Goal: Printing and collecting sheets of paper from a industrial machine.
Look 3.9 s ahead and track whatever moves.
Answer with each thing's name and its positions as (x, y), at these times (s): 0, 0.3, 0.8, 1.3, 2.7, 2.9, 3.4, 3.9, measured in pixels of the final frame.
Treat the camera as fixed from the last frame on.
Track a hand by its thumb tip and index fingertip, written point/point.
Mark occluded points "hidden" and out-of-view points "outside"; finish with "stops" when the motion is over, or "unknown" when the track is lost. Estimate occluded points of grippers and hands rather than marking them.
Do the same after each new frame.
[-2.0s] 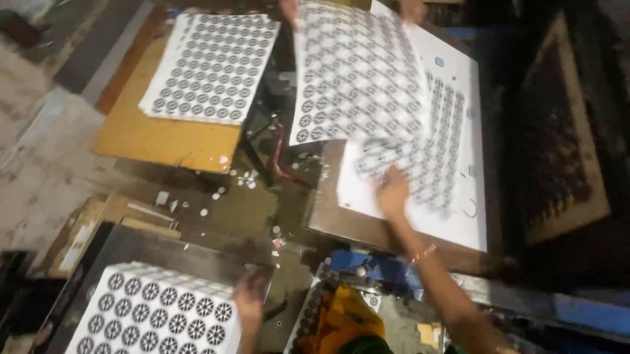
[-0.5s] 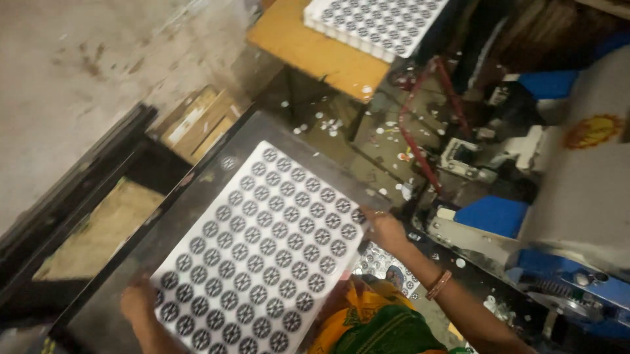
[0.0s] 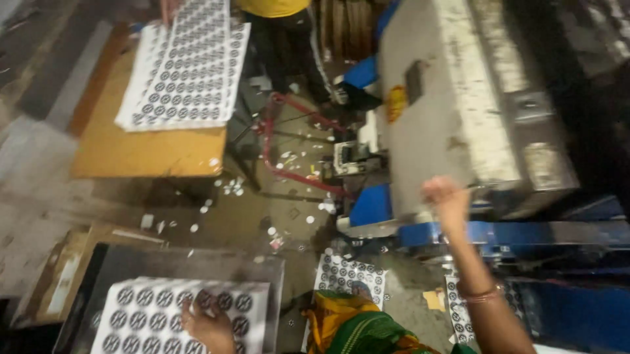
white sheet printed with black wheels: hidden (453, 93) (309, 198) outside (180, 289) (180, 289) (180, 289) hidden
white sheet printed with black wheels: (187, 64) (187, 64) (187, 64) hidden (454, 85) (414, 92) (261, 228) outside
left hand: (213, 304)/(200, 294) (287, 250)/(284, 239) (257, 262)/(253, 262) outside (237, 292)/(230, 282) (261, 273)/(252, 264) (213, 304)/(212, 299) outside
right hand: (433, 186)/(426, 194) (475, 108)/(474, 107) (298, 263)/(291, 242) (263, 340)/(240, 317) (467, 121)/(466, 114) (395, 142)/(405, 133) (292, 271)/(282, 256) (237, 345)/(222, 319)

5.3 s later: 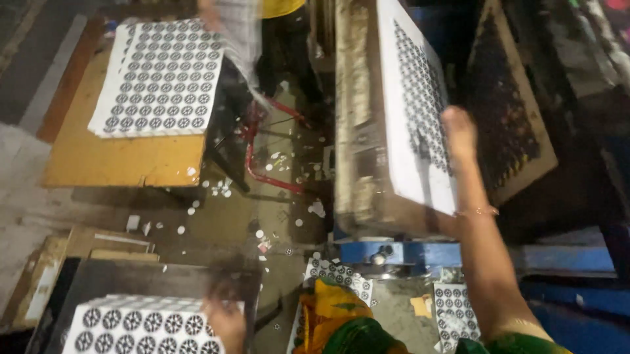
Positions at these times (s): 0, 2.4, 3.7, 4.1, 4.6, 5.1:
white sheet printed with black wheels: (423, 98) (153, 331) hidden hidden hidden hidden
white sheet printed with black wheels: (239, 44) (424, 113) outside outside outside outside
white sheet printed with black wheels: (162, 79) (162, 79) hidden hidden hidden (385, 124)
right hand: (448, 113)/(445, 111) (428, 122)/(442, 117) (211, 347)/(196, 299) (247, 326)/(227, 296) (330, 239)/(331, 241) (353, 160)/(368, 148)

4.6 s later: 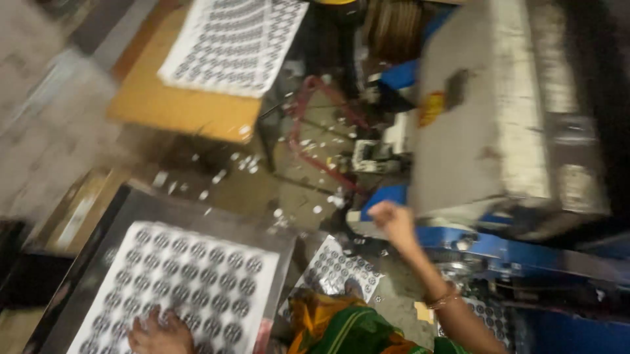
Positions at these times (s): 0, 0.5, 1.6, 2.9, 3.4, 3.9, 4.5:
white sheet printed with black wheels: hidden (449, 117) (169, 339) outside outside hidden hidden
white sheet printed with black wheels: (226, 41) (226, 41) hidden (453, 94) (277, 227) outside (165, 353)
left hand: (168, 314)/(158, 316) (292, 245)/(292, 230) outside (320, 232)/(314, 221) (200, 294)/(192, 293) outside outside
right hand: (376, 211)/(375, 214) (404, 147)/(421, 138) (270, 285)/(241, 243) (422, 151)/(426, 141) (289, 269)/(278, 250) (253, 307)/(228, 265) (278, 278)/(267, 242)

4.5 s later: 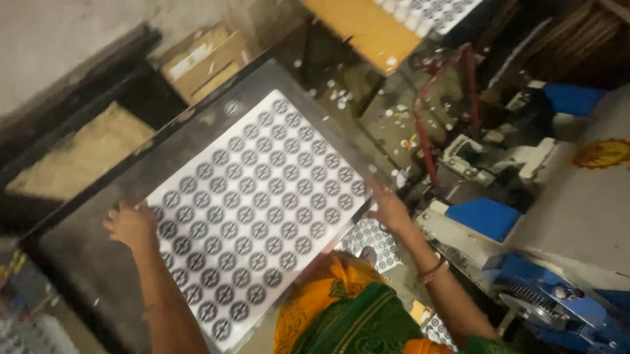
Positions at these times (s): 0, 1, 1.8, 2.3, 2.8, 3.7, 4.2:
white sheet printed with black wheels: (254, 216) (297, 172) hidden hidden hidden hidden hidden
white sheet printed with black wheels: hidden (556, 162) (252, 218) (254, 217) (234, 213) (234, 213) hidden
white sheet printed with black wheels: (438, 12) (438, 12) hidden hidden hidden (477, 163) (249, 209)
left hand: (146, 203)/(135, 204) (430, 188)/(428, 180) (148, 252)/(134, 259) (135, 208)/(133, 212) (324, 183)/(323, 171) (398, 170)/(394, 171) (171, 254)/(169, 249)
right hand: (365, 214)/(374, 178) (503, 159)/(528, 155) (334, 230)/(329, 202) (365, 211)/(369, 177) (458, 222)/(457, 216) (438, 204)/(441, 182) (338, 217)/(332, 201)

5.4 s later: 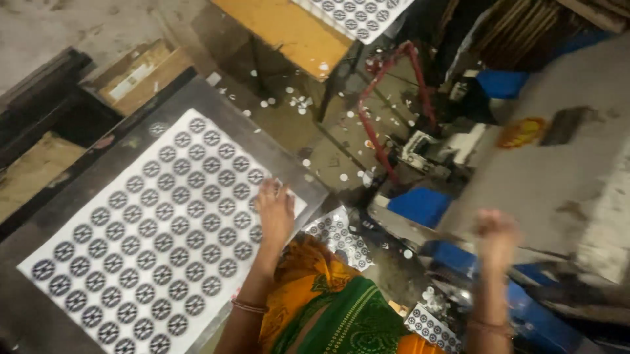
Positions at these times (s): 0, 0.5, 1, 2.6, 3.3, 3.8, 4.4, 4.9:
white sheet printed with black wheels: hidden (530, 141) (244, 190) (176, 211) (176, 211) hidden hidden hidden
white sheet printed with black wheels: (356, 14) (356, 14) (356, 14) hidden (368, 160) (166, 247) (191, 221) (159, 241)
left hand: (288, 197)/(284, 185) (376, 207)/(375, 197) (169, 228)/(158, 231) (279, 193)/(270, 180) (294, 179)/(288, 177) (68, 294)/(49, 297) (68, 234)/(72, 231) (159, 210)/(144, 204)
right hand: (471, 220)/(470, 219) (477, 177)/(493, 169) (293, 233)/(287, 214) outside/(606, 232) (336, 216)/(336, 194) (259, 240)/(255, 218) (298, 211)/(298, 177) (394, 212)/(394, 212)

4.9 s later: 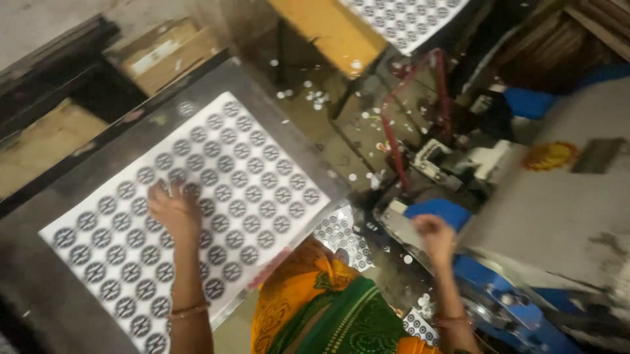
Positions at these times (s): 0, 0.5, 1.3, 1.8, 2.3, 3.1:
white sheet printed with black wheels: hidden (609, 150) (197, 209) (198, 213) (201, 215) (217, 221)
white sheet printed with black wheels: (406, 18) (406, 18) (406, 18) hidden hidden (549, 160)
left hand: (190, 191)/(177, 183) (363, 201)/(362, 187) (127, 257)/(123, 249) (85, 208)/(72, 197) (117, 194)/(95, 198) (410, 205)/(408, 194)
right hand: (420, 220)/(419, 220) (575, 187)/(571, 197) (304, 230)/(298, 215) (327, 213)/(327, 169) (345, 219)/(352, 190) (494, 188)/(498, 179)

